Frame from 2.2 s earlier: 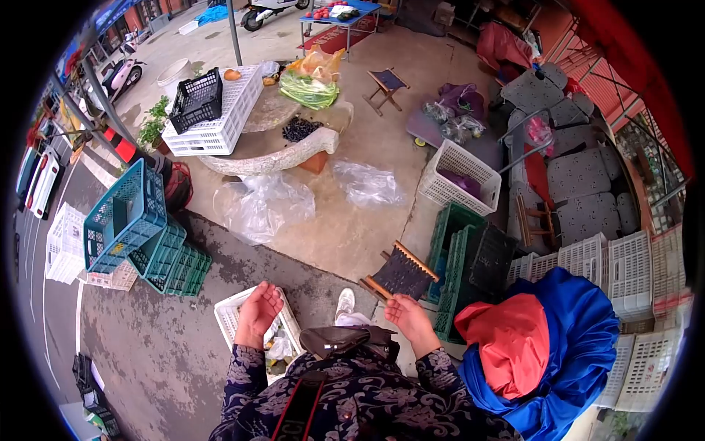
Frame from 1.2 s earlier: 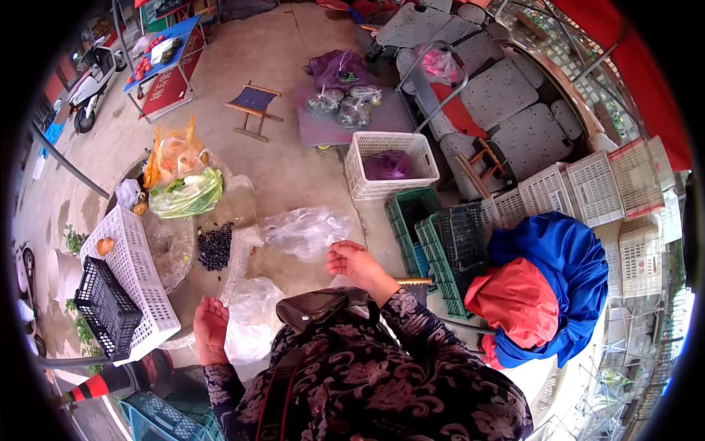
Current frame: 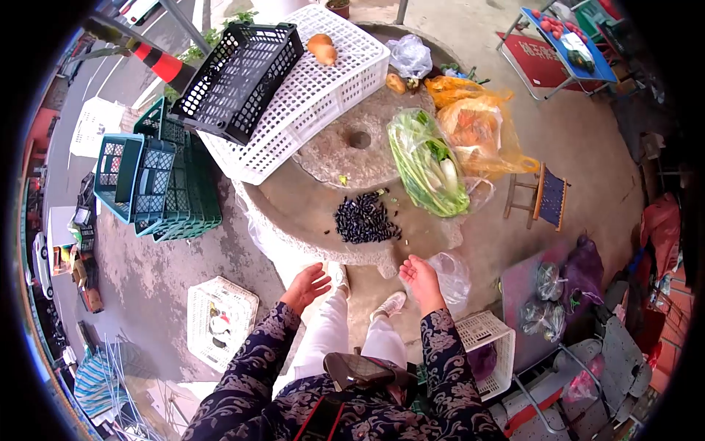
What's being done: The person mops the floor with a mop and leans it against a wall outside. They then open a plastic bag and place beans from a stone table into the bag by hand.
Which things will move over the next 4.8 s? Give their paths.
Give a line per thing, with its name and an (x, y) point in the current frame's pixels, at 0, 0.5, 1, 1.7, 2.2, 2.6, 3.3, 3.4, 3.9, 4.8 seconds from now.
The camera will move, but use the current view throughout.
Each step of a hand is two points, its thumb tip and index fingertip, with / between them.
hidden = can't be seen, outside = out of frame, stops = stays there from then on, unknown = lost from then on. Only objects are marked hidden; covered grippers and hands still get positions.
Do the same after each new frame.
black beans: (365, 218) (365, 218) (365, 218) (359, 212) (356, 216) (345, 224) (344, 223) (341, 223) (340, 223) (348, 227)
left hand: (318, 265)/(320, 264) (325, 222)/(319, 220) (333, 225)/(324, 215) (342, 221)/(340, 210) (351, 203)/(349, 197) (330, 225)/(332, 219) (325, 223)/(326, 216) (327, 220)/(328, 213) (325, 229)/(326, 225) (342, 182)/(338, 177)
right hand: (414, 257)/(410, 256) (400, 229)/(404, 230) (386, 223)/(395, 219) (368, 220)/(372, 207) (364, 198)/(369, 194) (354, 225)/(353, 218) (359, 221)/(360, 213) (354, 218)/(355, 210) (347, 221)/(348, 218) (367, 202)/(369, 201)

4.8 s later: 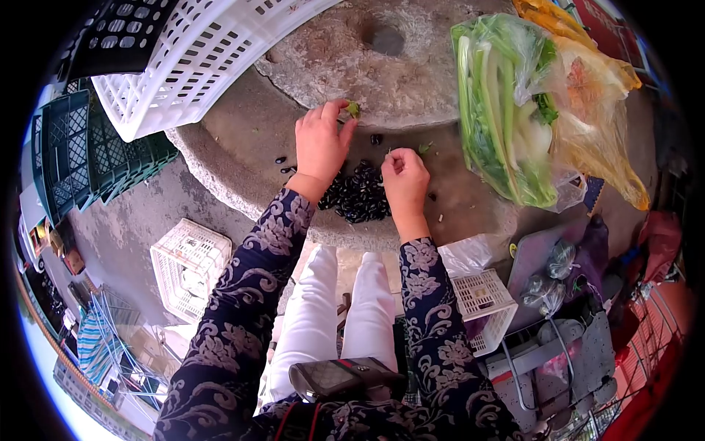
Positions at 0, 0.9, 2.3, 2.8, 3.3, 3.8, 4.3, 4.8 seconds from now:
large clear plastic bag: (465, 256) (465, 256) (465, 256) (465, 256) (465, 256) (465, 256) (465, 256) (524, 206)
left hand: (352, 121)/(345, 109) (350, 284)/(362, 278) outside (121, 311)/(117, 297) (250, 401)/(248, 386) (463, 422)/(465, 404) (599, 360)/(600, 344) (586, 294)/(581, 287)
right hand: (394, 159)/(398, 157) (362, 309)/(367, 304) outside outside outside (550, 434)/(551, 429) (599, 370)/(599, 364) (565, 280)/(563, 274)

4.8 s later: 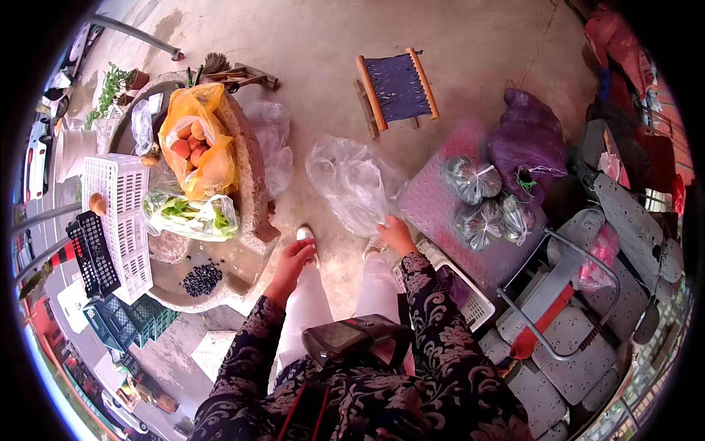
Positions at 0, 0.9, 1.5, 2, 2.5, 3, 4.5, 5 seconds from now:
large clear plastic bag: (352, 184) (323, 209) (331, 265) (319, 260) (317, 243) (286, 251) (359, 174) (359, 174)
small clear plastic bag with handles: hidden hidden hidden hidden hidden (282, 273) (275, 315) (240, 336)
left hand: (310, 247)/(313, 242) (304, 245)/(307, 237) (282, 297)/(274, 292) (266, 275)/(274, 276) (249, 281)/(260, 277) (195, 290)/(197, 282) (268, 321)/(270, 306) (236, 337)/(233, 331)
right hand: (377, 226)/(385, 218) (316, 238)/(315, 244) (328, 224)/(330, 223) (295, 271)/(295, 268) (306, 237)/(306, 233) (284, 265)/(284, 256) (280, 324)/(279, 333) (278, 327)/(279, 332)

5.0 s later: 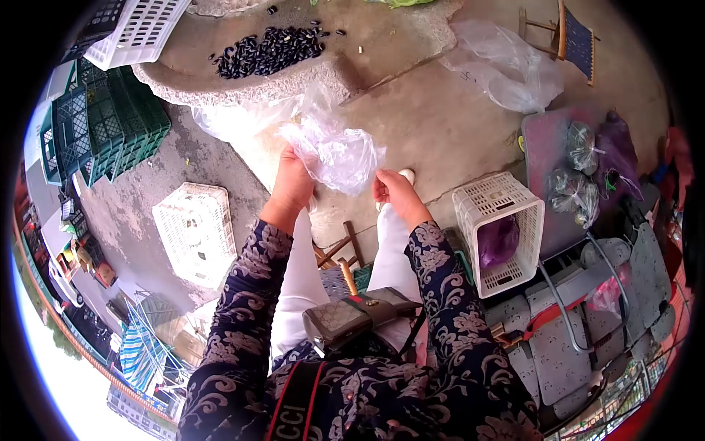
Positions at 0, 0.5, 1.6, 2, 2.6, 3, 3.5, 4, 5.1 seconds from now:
small clear plastic bag with handles: (333, 149) (276, 180) (260, 161) (271, 180) (256, 214) (201, 146) (196, 93) (166, 131) (162, 92)
dark folding stool with wooden frame: (336, 270) (314, 270) (301, 195) hidden hidden hidden (313, 186) stops
left hand: (319, 149)/(322, 134) (271, 172)/(274, 165) (252, 166)/(248, 156) (259, 185)/(255, 175) (257, 214)/(246, 202) (207, 157)/(200, 141) (166, 116)/(159, 110) (164, 126)/(145, 123) (156, 119)/(157, 114)
right hand: (379, 173)/(374, 182) (332, 261)/(340, 250) (307, 207)/(307, 207) (312, 162)/(314, 161) (258, 222)/(257, 203) (223, 166)/(224, 159) (240, 55)/(238, 50) (161, 127)/(150, 123) (164, 83)/(161, 72)

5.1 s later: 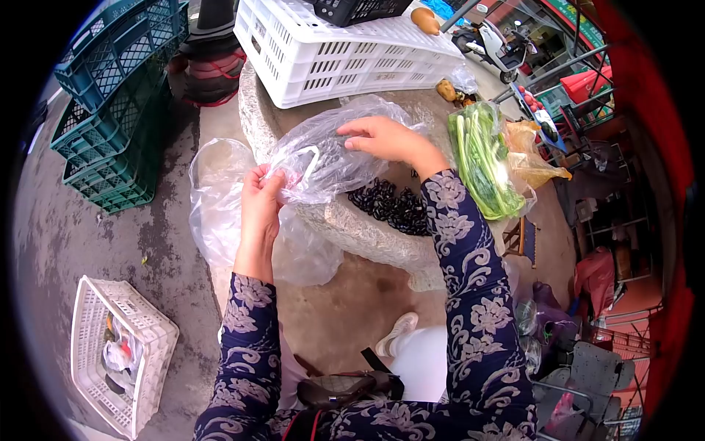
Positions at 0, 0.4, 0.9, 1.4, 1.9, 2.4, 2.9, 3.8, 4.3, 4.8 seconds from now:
small clear plastic bag with handles: (331, 152) (344, 145) (352, 144) (354, 146) (376, 152) (376, 156) stops
left hand: (280, 171)/(274, 167) (277, 172)/(280, 164) (287, 169)/(288, 161) (288, 168)/(288, 160) (320, 169)/(319, 163) stops
right hand: (356, 148)/(348, 131) (438, 210)/(436, 207) (421, 212)/(426, 210) (441, 195)/(441, 195) (420, 212)/(424, 208) (425, 207)/(430, 205) (425, 208)/(429, 205) (446, 210)/(447, 208) (414, 210)/(413, 208) (410, 207)/(412, 206)

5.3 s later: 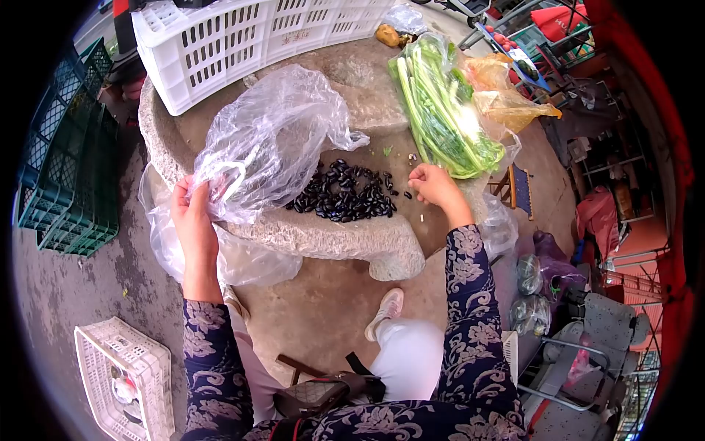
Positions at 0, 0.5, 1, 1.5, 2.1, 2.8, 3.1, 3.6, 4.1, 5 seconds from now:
small clear plastic bag with handles: (271, 141) (270, 142) (263, 142) (262, 141) (253, 146) (184, 155) (188, 152) (198, 150) (214, 145) (219, 145)
black beans: (346, 192) (346, 192) (300, 193) (297, 200) (307, 144) (202, 129) (204, 137) stops
left hand: (200, 181)/(199, 176) (200, 183)/(198, 175) (199, 183)/(198, 178) (198, 184)/(198, 176) (195, 183)/(194, 178) (147, 190)/(151, 187) (151, 190)/(157, 183) (160, 187)/(166, 178) (164, 187)/(168, 179) (168, 187)/(171, 179)
right hand: (411, 181)/(415, 177) (344, 178)/(343, 163) (307, 206)/(325, 160) (305, 203)/(303, 189) (318, 122)/(321, 126) (210, 100)/(226, 102) (222, 90)/(227, 91) (230, 105)/(229, 103) (240, 114)/(242, 111) (253, 120)/(252, 119)

